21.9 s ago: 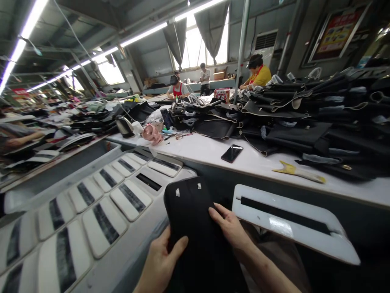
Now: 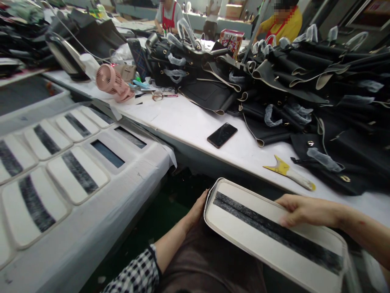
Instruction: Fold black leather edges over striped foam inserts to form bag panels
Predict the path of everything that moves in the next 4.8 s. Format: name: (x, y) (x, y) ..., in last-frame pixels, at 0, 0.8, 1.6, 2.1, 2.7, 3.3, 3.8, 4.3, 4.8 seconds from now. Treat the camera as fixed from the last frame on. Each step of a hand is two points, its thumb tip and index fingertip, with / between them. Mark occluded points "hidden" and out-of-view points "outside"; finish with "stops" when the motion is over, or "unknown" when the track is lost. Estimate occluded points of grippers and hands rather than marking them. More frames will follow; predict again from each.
white panel with black stripe: (274, 232) (267, 225) (273, 229) (275, 229) (274, 230) (275, 231) (279, 232) (277, 227) (276, 229)
black leather strip with cream backing: (259, 259) (249, 254) (251, 254) (259, 255) (260, 258) (253, 258) (256, 259) (257, 254) (259, 257)
left hand: (210, 192)/(216, 192) (209, 188)/(226, 196) (225, 184)/(218, 183) (224, 180)/(219, 184) (220, 181)/(217, 184) (214, 194)/(209, 194) (219, 197)/(209, 193) (221, 194)/(209, 193) (220, 199)/(215, 189)
right hand: (281, 224)/(274, 223) (234, 225)/(225, 205) (228, 223)/(224, 199) (223, 216)/(221, 196) (222, 215)/(222, 196) (222, 216)/(222, 198) (223, 216)/(223, 197) (223, 212)/(224, 194) (222, 218)/(231, 185)

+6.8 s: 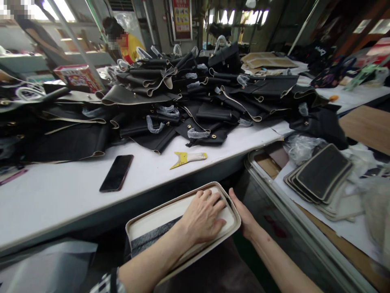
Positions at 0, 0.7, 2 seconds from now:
white panel with black stripe: (180, 228) (175, 230) (172, 231)
black leather strip with cream backing: (192, 260) (189, 261) (185, 266)
right hand: (229, 192)/(217, 199) (228, 205)/(224, 199) (223, 215)/(219, 214)

